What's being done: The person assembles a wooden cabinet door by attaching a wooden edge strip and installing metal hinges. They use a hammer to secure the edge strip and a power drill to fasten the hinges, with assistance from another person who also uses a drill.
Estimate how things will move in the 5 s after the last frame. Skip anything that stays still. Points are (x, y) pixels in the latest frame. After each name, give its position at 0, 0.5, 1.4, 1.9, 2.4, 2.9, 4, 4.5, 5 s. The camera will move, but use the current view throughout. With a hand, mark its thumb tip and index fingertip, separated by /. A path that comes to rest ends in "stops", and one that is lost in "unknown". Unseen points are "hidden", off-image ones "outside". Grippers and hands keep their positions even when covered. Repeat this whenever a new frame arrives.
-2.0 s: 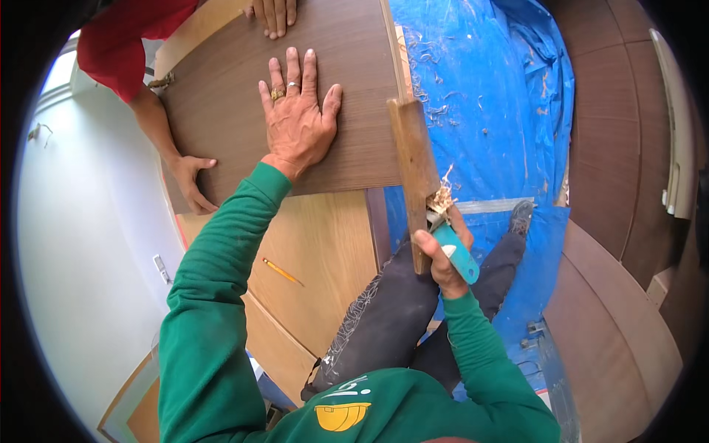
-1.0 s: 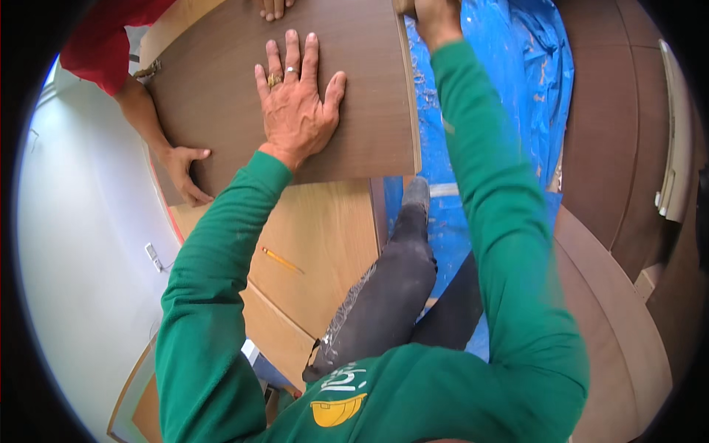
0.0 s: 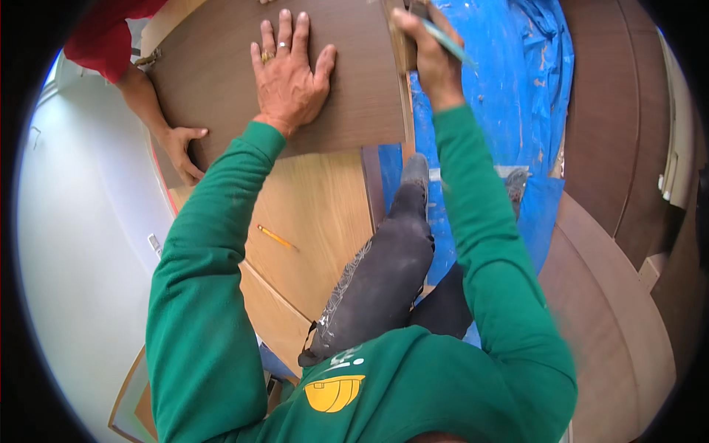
wooden hand plane with teal blade: (412, 28) (417, 65) (403, 304) (222, 248) (241, 225) (242, 236) stops
left hand: (329, 48)/(303, 11) (325, 53)/(301, 17) (323, 211)/(307, 187) (334, 215)/(319, 197) (309, 288)/(297, 286) (298, 280)/(288, 282) (554, 237)/(543, 207) (557, 333)/(557, 319) (490, 356)/(499, 347)
right hand: (401, 16)/(409, 2) (407, 93)/(416, 74) (415, 324)/(433, 285) (242, 263)/(227, 230) (262, 246)/(249, 220) (284, 262)/(267, 229) (421, 352)/(418, 347) (395, 312)/(380, 306) (425, 356)/(410, 350)

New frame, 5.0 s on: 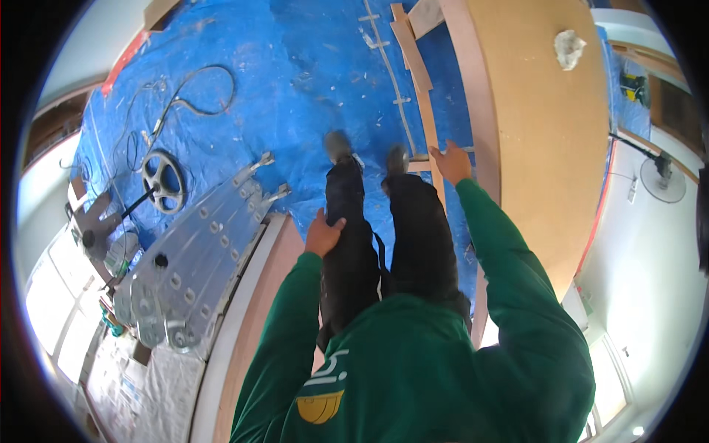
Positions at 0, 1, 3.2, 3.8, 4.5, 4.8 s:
brown cabinet door with two hinges: hidden hidden (501, 330) (500, 340) (504, 338) (517, 330)
flat light wooden board: hidden (379, 124) (455, 359) (462, 373) (469, 385) (483, 374)
left hand: (344, 220)/(320, 206) (334, 193)/(321, 178) (470, 331)/(468, 326) (496, 339)/(491, 322) (507, 354)/(510, 342) (516, 351)/(516, 343)
right hand: (430, 148)/(449, 138) (394, 176)/(382, 171) (457, 355)/(451, 349) (470, 369)/(457, 362) (472, 385)/(464, 377) (473, 378)/(472, 370)

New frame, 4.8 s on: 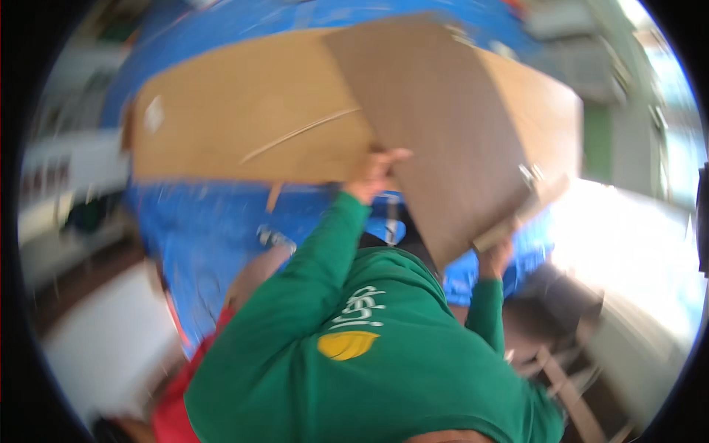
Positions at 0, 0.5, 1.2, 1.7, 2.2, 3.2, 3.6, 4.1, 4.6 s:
brown cabinet door with two hinges: (443, 133) (514, 157) (544, 152) (511, 153) (352, 159) (168, 194) (163, 199) (154, 177) (156, 161)
flat light wooden board: (521, 214) (520, 256) (548, 253) (536, 267) (490, 250) (262, 239) (241, 242) (203, 234) (208, 232)
left hand: (416, 156)/(419, 149) (466, 161)/(468, 151) (530, 166)/(520, 147) (490, 182)/(486, 155) (342, 196)/(341, 162) (177, 197)/(187, 181) (175, 191)/(184, 179) (168, 166)/(178, 164) (162, 159)/(173, 158)
right hand: (510, 236)/(502, 229) (515, 258)/(506, 251) (546, 247)/(537, 242) (533, 266)/(524, 259) (486, 253)/(474, 239) (247, 240)/(267, 229) (227, 242)/(240, 233) (192, 231)/(200, 230) (198, 225)/(211, 229)

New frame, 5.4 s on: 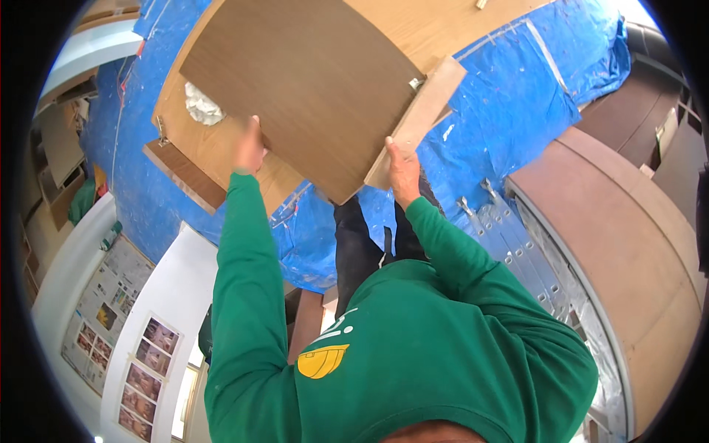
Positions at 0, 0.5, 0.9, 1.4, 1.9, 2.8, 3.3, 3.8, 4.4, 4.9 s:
brown cabinet door with two hinges: (305, 83) (309, 87) (308, 97) outside stops
flat light wooden board: (417, 122) (433, 36) (388, 42) hidden hidden hidden hidden hidden hidden hidden
dark brown cabinet panel: (183, 175) (183, 175) (183, 175) (183, 175) (211, 152) (186, 197) (217, 309) (249, 334) (271, 338) (296, 344)
left hand: (255, 115)/(260, 123) (277, 128)/(240, 117) (305, 137)/(252, 115) (286, 154)/(264, 139) (300, 298)/(299, 298) (269, 314)/(277, 308) (198, 309)/(211, 292) (233, 328)/(240, 321) (258, 336)/(255, 329) (278, 346)/(279, 339)
right hand: (390, 140)/(392, 144) (426, 72)/(453, 49) (377, 37)/(386, 14) (292, 122)/(307, 105) (221, 140)/(223, 126) (185, 194)/(186, 182) (207, 298)/(204, 296) (232, 326)/(231, 325) (246, 341)/(249, 342) (269, 347)/(271, 347)

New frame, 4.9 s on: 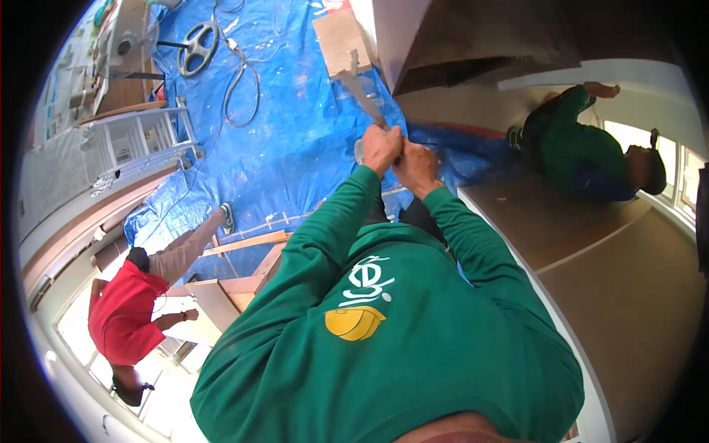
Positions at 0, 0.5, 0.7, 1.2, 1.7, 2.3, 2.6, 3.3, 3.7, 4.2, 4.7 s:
brown cabinet door with two hinges: (211, 305) (211, 305) (211, 305) (211, 305) (211, 305) (211, 305) (211, 305) (211, 305) (211, 305) (255, 286) (265, 300)
dark brown cabinet panel: (366, 103) (370, 128) (390, 132) (437, 103) (441, 90) (453, 117) (369, 183) stops
left hand: (396, 127)/(387, 135) (356, 114)/(356, 119) (379, 120)/(378, 125) (428, 108)/(407, 100) (401, 140)/(378, 136) (387, 285)/(389, 290) (380, 286)/(384, 287) (367, 308)/(372, 306) (291, 338)/(297, 342) (264, 333)/(276, 342) (290, 338)/(300, 347)
right hand: (392, 155)/(398, 144) (415, 144)/(411, 136) (435, 133)/(430, 128) (466, 100)/(453, 90) (459, 75)/(452, 62) (475, 78)/(470, 58) (477, 145)/(485, 132) (327, 177)/(332, 170) (256, 220)/(254, 208) (213, 274)/(209, 259) (237, 279)/(229, 261)

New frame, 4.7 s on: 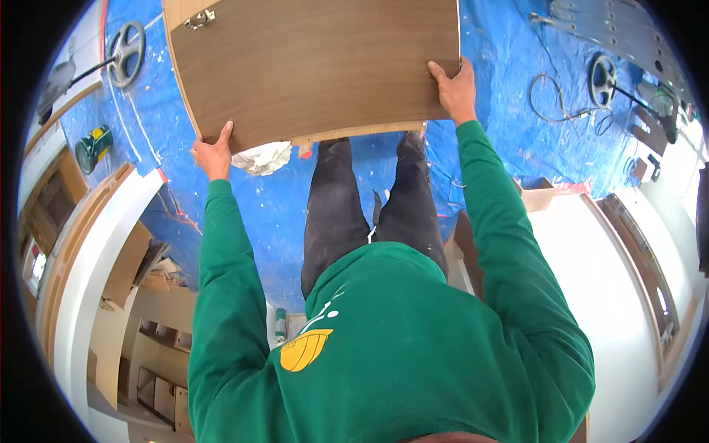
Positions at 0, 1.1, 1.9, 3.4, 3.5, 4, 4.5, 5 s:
left hand: (231, 122)/(204, 134) (287, 53)/(246, 48) (287, 53)/(245, 47) (273, 51)/(235, 48) (271, 51)/(234, 48) (275, 5)/outside outside outside
right hand: (431, 64)/(461, 58) outside outside (376, 53)/(392, 21) (374, 52)/(390, 20) (374, 50)/(390, 18) (388, 42)/(396, 19) outside

